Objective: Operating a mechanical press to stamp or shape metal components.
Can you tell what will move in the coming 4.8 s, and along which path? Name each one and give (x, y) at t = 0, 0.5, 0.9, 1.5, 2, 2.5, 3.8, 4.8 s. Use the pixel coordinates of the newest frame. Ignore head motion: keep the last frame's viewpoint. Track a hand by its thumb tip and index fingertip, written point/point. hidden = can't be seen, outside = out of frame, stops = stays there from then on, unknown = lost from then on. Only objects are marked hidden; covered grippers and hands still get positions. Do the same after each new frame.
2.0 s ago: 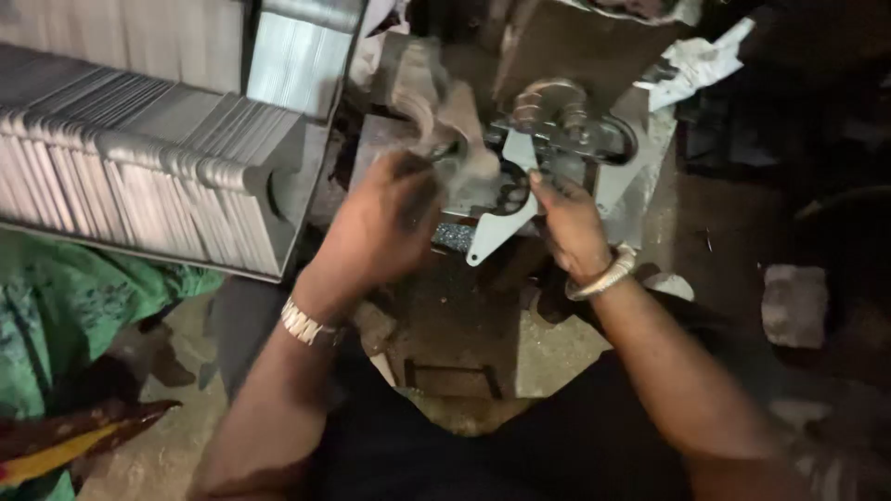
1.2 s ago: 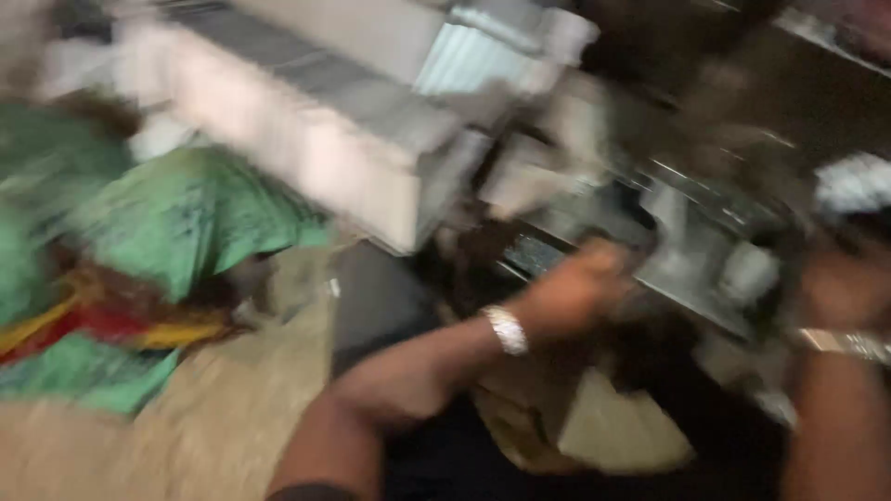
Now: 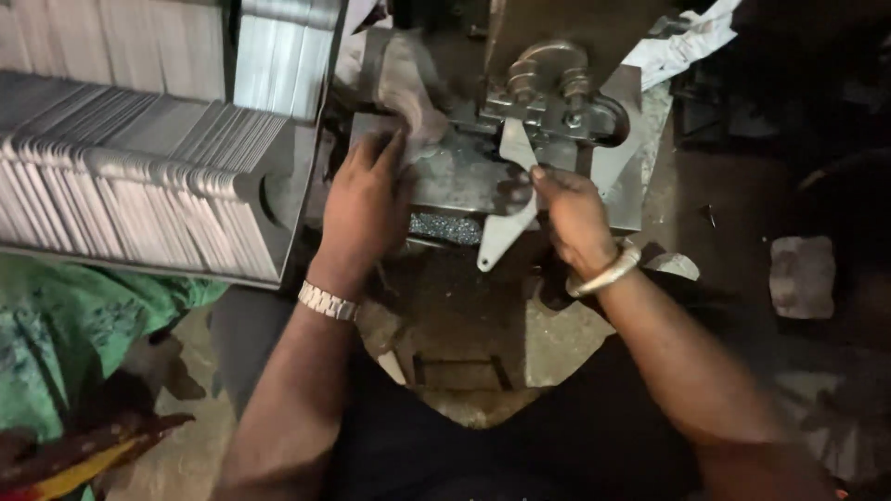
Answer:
curved flat metal plate: (522, 198) (515, 202) (538, 216) (611, 150) stops
curved flat metal plate: (418, 111) (465, 166) (513, 192) (515, 185) (517, 187) (525, 226) (510, 202) (513, 211)
left hand: (406, 176)/(400, 136) (439, 214)/(439, 175) (478, 245)/(497, 208) (506, 246)/(512, 206) (506, 251)/(514, 217) (415, 193)/(401, 148) (392, 177)/(393, 145) (399, 180)/(398, 151)
right hand: (537, 174)/(526, 188) (525, 169)/(514, 175) (554, 202)/(550, 203) (636, 131)/(645, 121) (523, 240)/(515, 195) (529, 204)/(523, 215) (520, 172)/(517, 195) (519, 199)/(511, 210)

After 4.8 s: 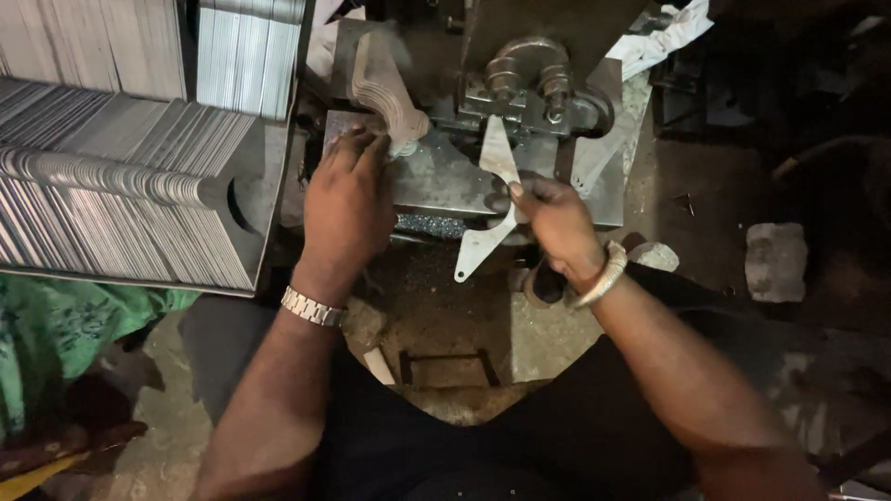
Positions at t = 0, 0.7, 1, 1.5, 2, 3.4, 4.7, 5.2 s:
curved flat metal plate: (505, 199) (500, 191) (501, 194) (491, 225) (509, 200) (502, 186) stops
right hand: (512, 187)/(504, 198) (510, 164)/(504, 186) (516, 175)/(507, 187) (499, 212)/(496, 213) (515, 197)/(509, 206) (513, 165)/(510, 188) stops

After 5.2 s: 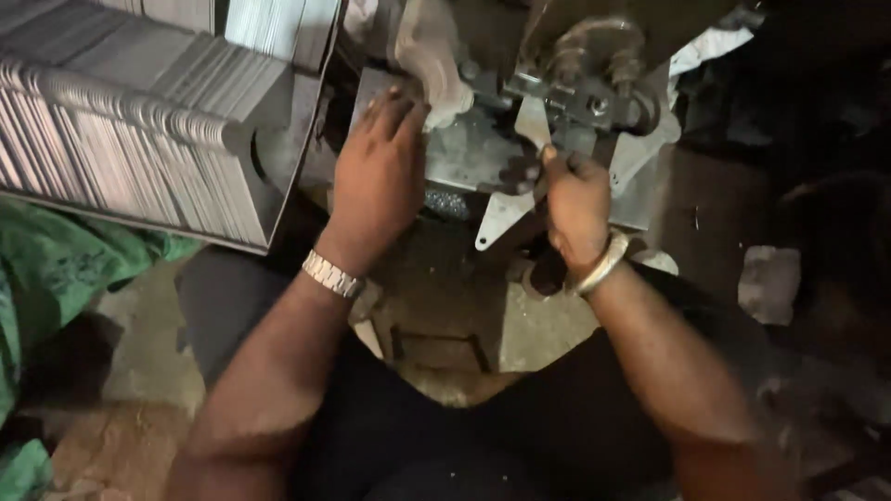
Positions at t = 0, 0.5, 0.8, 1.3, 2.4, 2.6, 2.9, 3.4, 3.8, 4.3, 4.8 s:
curved flat metal plate: (532, 174) (535, 173) (535, 177) (533, 187) (540, 179) (536, 169) (537, 180) (534, 201) (544, 174) (534, 176) (555, 232)
right hand: (549, 155)/(541, 177) (550, 148)/(544, 174) (551, 146)/(542, 171) (551, 173)/(540, 184) (555, 163)/(542, 168) (548, 146)/(538, 161) (552, 148)/(543, 169) (548, 168)/(539, 182) (555, 145)/(544, 158) (557, 142)/(550, 156) (563, 205)/(553, 218)

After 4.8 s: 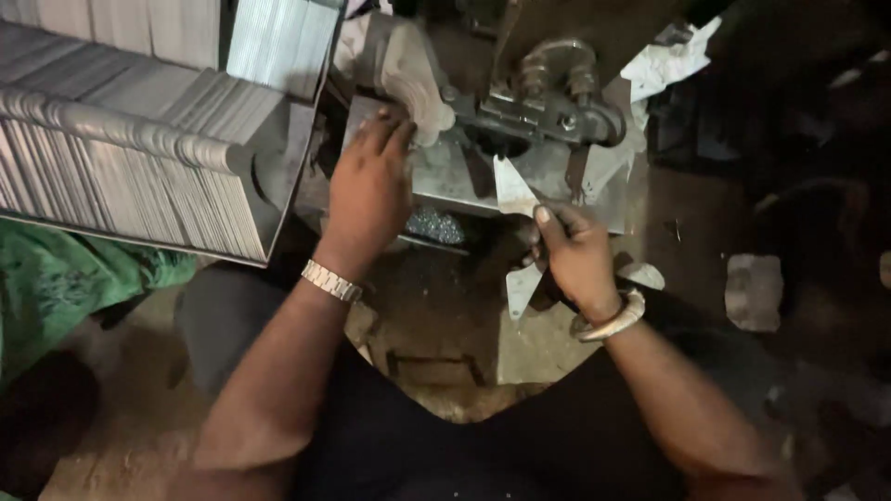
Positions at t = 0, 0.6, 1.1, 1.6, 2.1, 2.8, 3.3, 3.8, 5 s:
curved flat metal plate: (533, 234) (528, 194) (523, 190) (536, 181) (540, 212) (562, 228) (513, 222) (511, 250) (520, 199)
left hand: (402, 160)/(407, 123) (410, 155)/(406, 124) (405, 157)/(404, 123) (406, 158)/(405, 122) (404, 158)/(404, 122) (407, 159)/(404, 121) (499, 252)/(476, 226) (514, 303)/(506, 284) (473, 330)/(463, 314)
right hand: (538, 208)/(530, 222) (537, 171)/(526, 184) (539, 165)/(530, 183) (545, 152)/(541, 166) (547, 187)/(540, 191) (550, 207)/(547, 219) (531, 203)/(524, 219) (523, 225)/(520, 231) (529, 171)/(518, 186)

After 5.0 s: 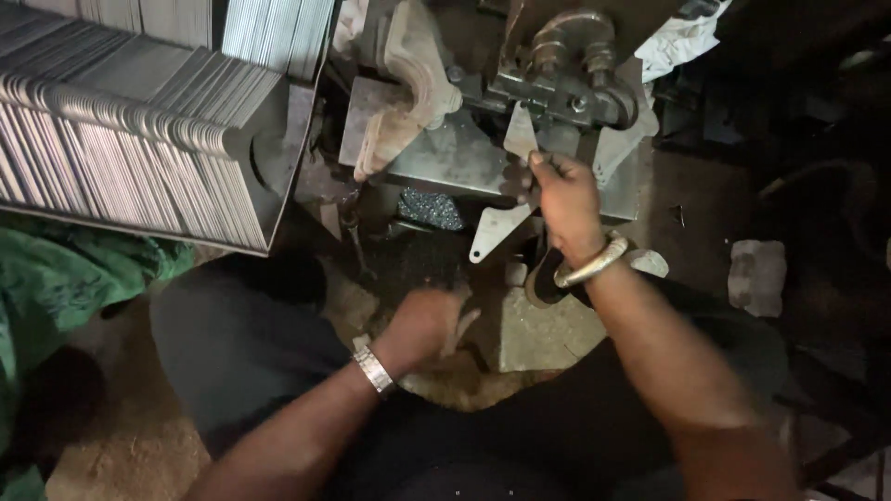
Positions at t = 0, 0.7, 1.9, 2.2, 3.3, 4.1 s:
curved flat metal plate: (525, 184) (520, 172) (519, 205) (512, 266) (499, 257) hidden
left hand: (476, 316)/(466, 300) (464, 358)/(463, 352) (466, 369)/(470, 355) (481, 358)/(469, 359) (466, 404)/(458, 397) (468, 363)/(462, 360)
right hand: (534, 154)/(523, 170) (527, 137)/(519, 155) (530, 183)/(520, 199) (522, 242)/(513, 255) (503, 269)/(501, 265) (458, 296)/(462, 297)

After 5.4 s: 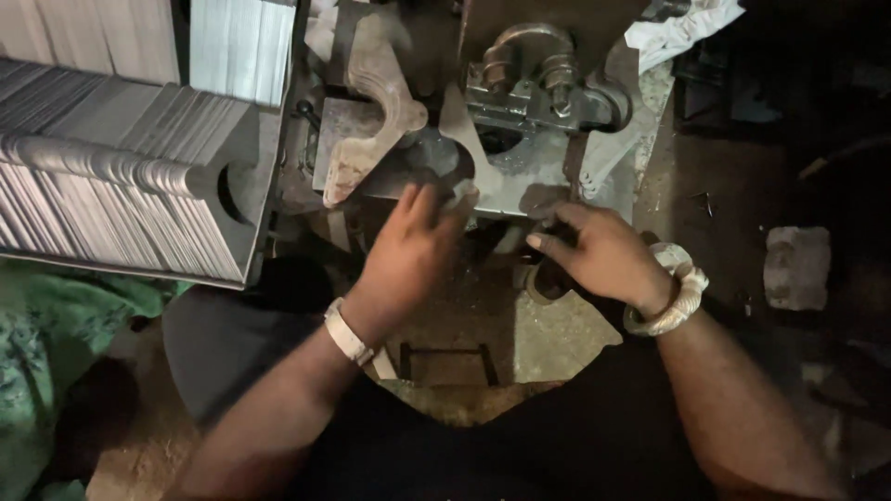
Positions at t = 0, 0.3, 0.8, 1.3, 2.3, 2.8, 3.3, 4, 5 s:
curved flat metal plate: (480, 170) (508, 188) (510, 179) (508, 178) (506, 170) (509, 181) (503, 178) stops
left hand: (451, 246)/(474, 197) (468, 263)/(493, 224) (474, 245)/(496, 202) (474, 245)/(498, 203) (465, 242)/(495, 194) (471, 241)/(491, 207) (472, 236)/(490, 195) (478, 239)/(490, 200) (373, 170)/(375, 128)
right hand: (531, 247)/(542, 229) (534, 248)/(548, 229) (532, 257)/(536, 228) (522, 263)/(528, 240) (524, 260)/(535, 241) (513, 269)/(519, 245) (496, 269)/(508, 248) (514, 224)/(519, 203) (508, 149)/(500, 174)

